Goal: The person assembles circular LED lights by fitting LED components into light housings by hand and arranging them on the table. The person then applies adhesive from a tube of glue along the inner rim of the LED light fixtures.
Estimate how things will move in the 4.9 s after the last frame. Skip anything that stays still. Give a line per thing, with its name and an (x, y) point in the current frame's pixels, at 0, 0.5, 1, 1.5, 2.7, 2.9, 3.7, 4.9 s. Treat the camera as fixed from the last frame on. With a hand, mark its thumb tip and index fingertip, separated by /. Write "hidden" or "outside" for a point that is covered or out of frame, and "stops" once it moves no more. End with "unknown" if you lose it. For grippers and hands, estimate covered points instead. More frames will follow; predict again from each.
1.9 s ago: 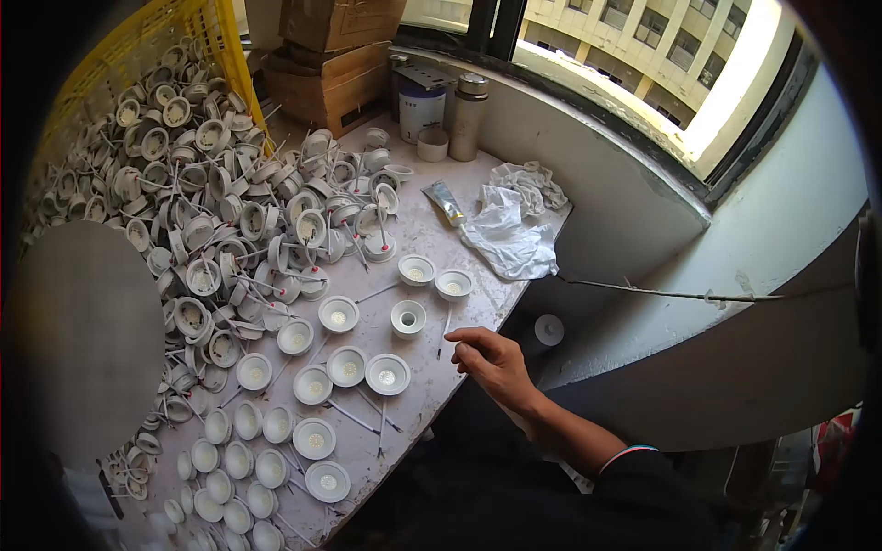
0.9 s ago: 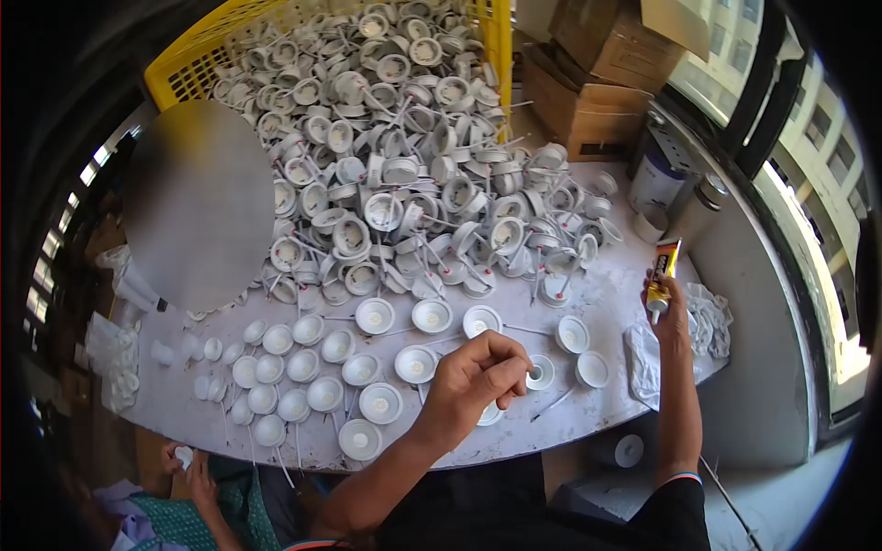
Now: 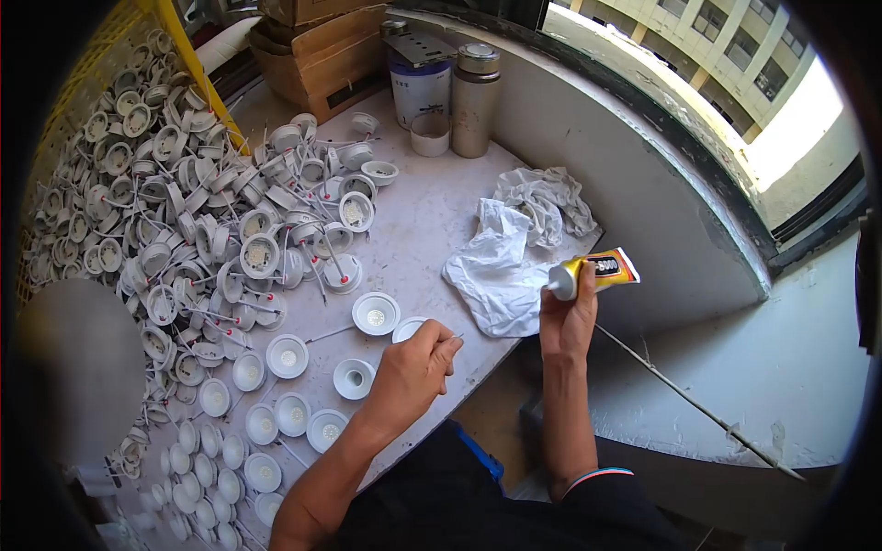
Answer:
yellow E-8000 glue tube: (595, 271) (613, 286) (570, 282) (555, 283) (352, 338) (274, 390) (285, 491) (239, 478)
small white glue cap: (456, 337) (429, 272) hidden hidden hidden hidden hidden hidden
left hand: (460, 343)/(453, 347) (430, 278)/(422, 269) (477, 299)/(461, 293) (482, 292)/(477, 288) (306, 491)/(309, 472) (302, 533)/(302, 517) (182, 533)/(189, 534) (153, 543)/(166, 540)
right hand: (589, 267)/(576, 259) (581, 284)/(580, 270) (530, 282)/(536, 277) (512, 284)/(524, 270) (379, 305)/(353, 288) (293, 366)/(275, 335) (314, 458)/(302, 422) (266, 451)/(266, 416)

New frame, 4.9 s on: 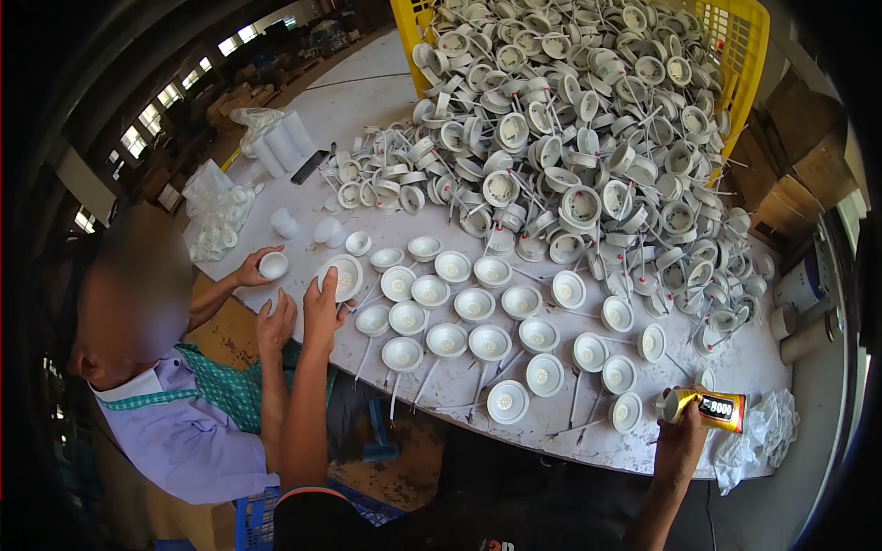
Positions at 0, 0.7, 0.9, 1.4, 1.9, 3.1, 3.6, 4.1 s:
yellow E-8000 glue tube: (708, 409) (751, 408) (766, 403) (784, 430) hidden (767, 546) (762, 549) (761, 550)
round white LED light with wire: (340, 278) (629, 414) (655, 416) (687, 431) (713, 516) (727, 525) (724, 528) (722, 529)
left hand: (333, 269)/(342, 281) (580, 379)/(621, 391) (608, 380)/(644, 406) (644, 381)/(682, 430) (706, 459)/(701, 515) (716, 474)/(717, 522) (713, 478)/(713, 527) (711, 478)/(712, 527)
right hand: (695, 404)/(695, 383) (723, 412)/(723, 387) (730, 406)/(738, 377) (728, 433)/(760, 391) (740, 525)/(769, 505) stops

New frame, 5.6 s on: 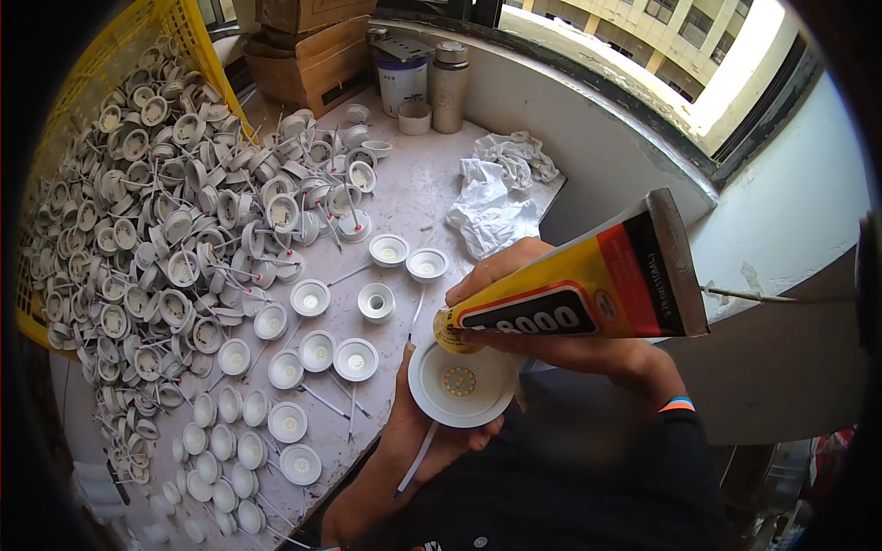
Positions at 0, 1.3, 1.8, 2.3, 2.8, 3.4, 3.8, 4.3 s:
yellow E-8000 glue tube: (572, 292) (539, 277) (532, 295) (570, 331) (586, 359) (568, 379) (555, 251) (465, 186)
round white LED light with wire: (462, 377) (414, 378) (390, 383) (375, 394) (377, 392) (370, 391) (333, 332) (212, 543)
left hand: (397, 344)/(490, 355) (372, 416)/(382, 336) (421, 410)/(329, 348) (422, 363)/(319, 383) (427, 369)/(324, 383) (424, 361)/(330, 375) (298, 363)/(327, 308) outside/(208, 533)
right hand: (470, 341)/(461, 300) (444, 337)/(439, 269) (443, 342)/(422, 283) (453, 381)/(440, 312) (491, 413)/(478, 346) (459, 434)/(448, 369) (457, 309)/(465, 234) (444, 234)/(445, 176)

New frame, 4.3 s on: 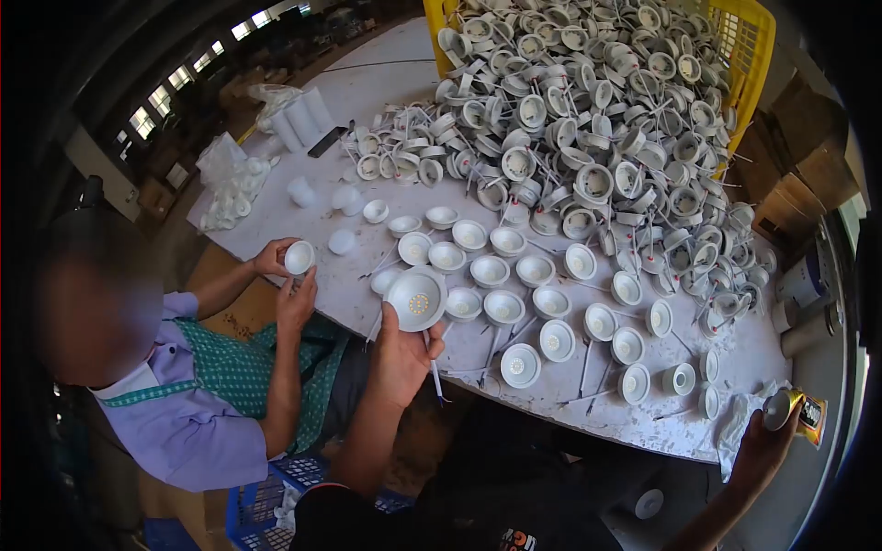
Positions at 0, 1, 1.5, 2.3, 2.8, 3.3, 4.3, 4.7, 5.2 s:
yellow E-8000 glue tube: (797, 413) (797, 415) (801, 436) (798, 459) (791, 501) (797, 503) (809, 477) stops
round white LED light with wire: (415, 299) (340, 271) hidden hidden hidden hidden hidden hidden hidden
round white LED light with wire: (299, 256) (299, 256) (349, 212) (592, 313) (819, 462) (747, 447) (710, 438) (714, 447) (714, 471)
left hand: (380, 300)/(422, 291) (329, 265)/(320, 271) (307, 227)/(336, 215) (419, 265)/(442, 239) (680, 447)/(715, 380) (723, 398)/(709, 441) (701, 399)/(719, 433) (699, 398)/(716, 451) (716, 415)/(718, 477)
right hand: (768, 417)/(796, 396) (790, 418)/(791, 398) (781, 440)/(793, 418) (794, 453)/(787, 436) (786, 493)/(785, 475) (786, 491)/(789, 477) (789, 462)/(797, 450) (790, 458)/(802, 443) (772, 456)/(796, 437)

